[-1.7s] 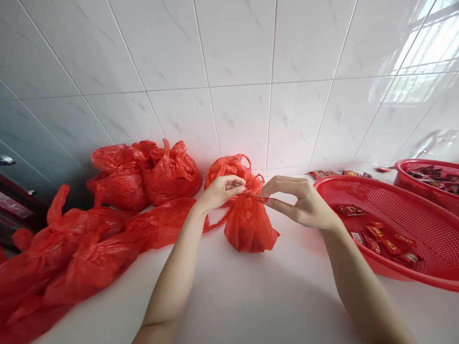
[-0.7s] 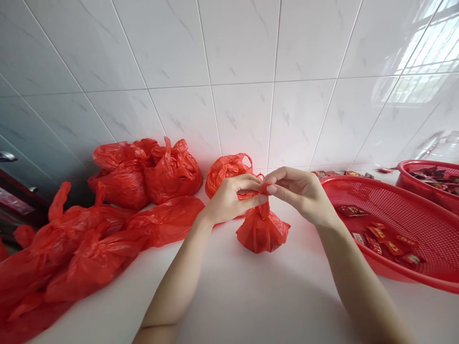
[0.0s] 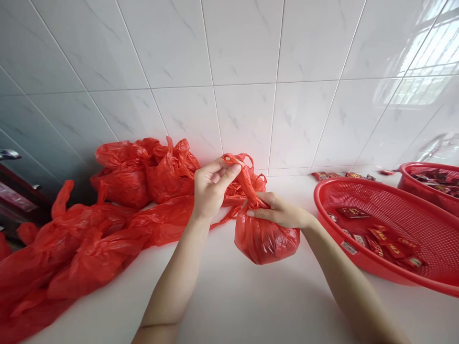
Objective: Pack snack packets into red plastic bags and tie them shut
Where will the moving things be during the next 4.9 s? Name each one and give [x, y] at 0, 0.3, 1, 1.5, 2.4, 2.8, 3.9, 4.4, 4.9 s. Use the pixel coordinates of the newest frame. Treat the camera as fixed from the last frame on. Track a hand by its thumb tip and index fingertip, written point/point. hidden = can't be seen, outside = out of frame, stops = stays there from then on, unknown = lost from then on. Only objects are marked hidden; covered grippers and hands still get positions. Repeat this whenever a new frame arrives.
filled red plastic bag: [266, 236] [268, 238] [263, 232] [264, 234] [254, 231] [257, 231] [132, 266] [8, 301] [8, 301]
bundle of spare red plastic bags: [244, 174] [244, 174] [244, 174] [244, 174] [244, 174] [244, 174] [244, 174] [244, 174] [232, 180]
right hand: [247, 214]/[253, 217] [250, 211]/[244, 214] [258, 221]/[251, 226] [249, 236]/[245, 228] [251, 209]/[267, 216] [263, 216]/[272, 224] [290, 212]/[282, 198] [290, 212]/[283, 198] [287, 215]/[278, 200]

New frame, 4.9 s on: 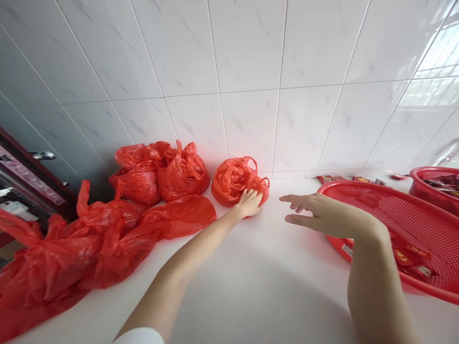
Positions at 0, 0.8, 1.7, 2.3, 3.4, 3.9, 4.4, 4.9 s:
empty red plastic bag: [252, 191] [261, 184] [308, 169] [312, 182] [297, 199] [306, 183] [251, 244] [243, 240]
red plastic bag with long handle: [183, 216] [183, 216] [183, 216] [183, 216] [192, 218] [249, 252] [246, 283] [241, 289]
bundle of spare red plastic bags: [235, 181] [232, 183] [224, 181] [241, 184] stops
left hand: [261, 205]/[264, 203] [253, 176]/[258, 181] [255, 199]/[259, 197] [259, 182]/[263, 180] [217, 229]/[221, 228] [239, 277]/[252, 282] [232, 217]/[230, 211] [237, 232]/[236, 218]
right hand: [285, 215]/[278, 201] [280, 207]/[273, 179] [323, 164]/[321, 151] [334, 165]/[332, 155] [306, 179]/[301, 164] [315, 165]/[320, 139] [270, 241]/[265, 235] [246, 238]/[240, 227]

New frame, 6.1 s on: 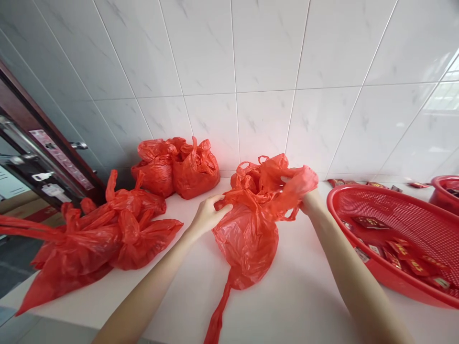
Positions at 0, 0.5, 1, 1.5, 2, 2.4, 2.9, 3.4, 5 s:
empty red plastic bag: [285, 189] [267, 212] [249, 234] [241, 218] [242, 218] hidden hidden hidden hidden
red plastic bag with long handle: [245, 241] [257, 239] [250, 236] [238, 223] [238, 224] [244, 222] [236, 207] [243, 228] [131, 104]
left hand: [232, 205]/[230, 200] [242, 229]/[246, 230] [235, 216]/[235, 218] [218, 191]/[216, 192] [227, 206]/[235, 209] unknown

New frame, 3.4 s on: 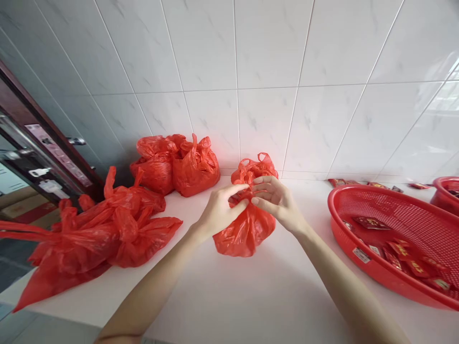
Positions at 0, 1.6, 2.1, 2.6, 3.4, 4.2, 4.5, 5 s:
red plastic bag with long handle: [244, 227] [130, 99] [148, 113] [164, 127] stops
thin red plastic bag: hidden hidden hidden hidden [260, 182] [285, 188] [294, 189] [283, 220]
left hand: [249, 200]/[252, 186] [150, 117]/[108, 95] unknown
right hand: [251, 203]/[253, 183] [253, 205]/[249, 176] [281, 183]/[279, 159] [286, 186]/[281, 168] [272, 216]/[262, 201] [302, 171]/[298, 177] [323, 166]/[323, 169] [297, 221]/[285, 179]

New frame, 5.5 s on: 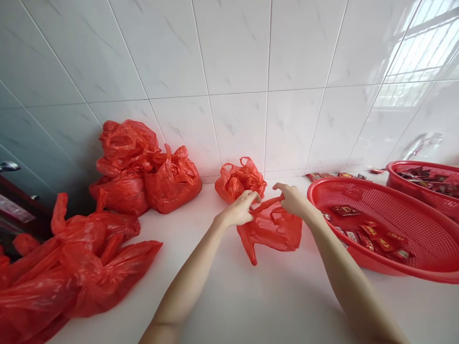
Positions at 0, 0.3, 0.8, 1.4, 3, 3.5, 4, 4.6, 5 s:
thin red plastic bag: [273, 227] [273, 217] [275, 251] [255, 228] [265, 227] [272, 228] [273, 230] [270, 229] [279, 230]
handful of red snack packets: [377, 239] [377, 239] [377, 239] [377, 239] [377, 239] [377, 239] [349, 229] [346, 208] [311, 194]
left hand: [250, 220]/[261, 207] [236, 211]/[244, 212] [234, 223]/[249, 229] [242, 213]/[252, 209] [244, 237]/[248, 229] [253, 237]/[254, 228] [253, 236]/[256, 230] [243, 233]/[246, 223] [250, 240]/[255, 226]
right hand: [288, 202]/[273, 190] [300, 201]/[288, 188] [267, 218]/[256, 221] [276, 249]/[269, 241] [312, 197]/[305, 180] unknown

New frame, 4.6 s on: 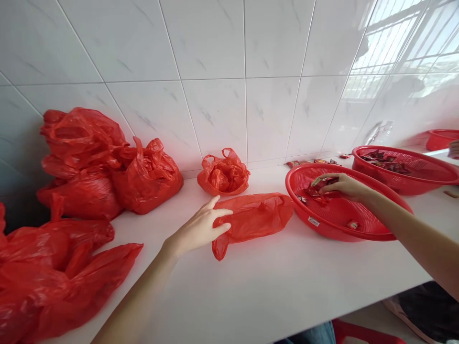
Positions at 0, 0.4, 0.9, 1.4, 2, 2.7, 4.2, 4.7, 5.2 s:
thin red plastic bag: [255, 216] [263, 216] [247, 222] [245, 217] [241, 215] [238, 218] [239, 223] [234, 222] [233, 211]
handful of red snack packets: [319, 189] [286, 178] [252, 221] [252, 212] [248, 222] [251, 219] [235, 224] [222, 221] [212, 232]
left hand: [228, 223]/[231, 214] [235, 229]/[240, 215] [214, 230]/[232, 224] [268, 249]/[268, 235] [235, 232]/[237, 214] [251, 222]/[251, 229] [222, 243]/[226, 245] [203, 252]/[200, 243] [178, 227]/[176, 230]
right hand: [318, 191]/[314, 184] [287, 190]/[282, 178] [259, 214]/[249, 215] [254, 214]/[255, 207] [261, 210]/[254, 206] [253, 216]/[250, 215] [265, 218]/[250, 208] [272, 218]/[260, 220] [281, 184]/[281, 189]

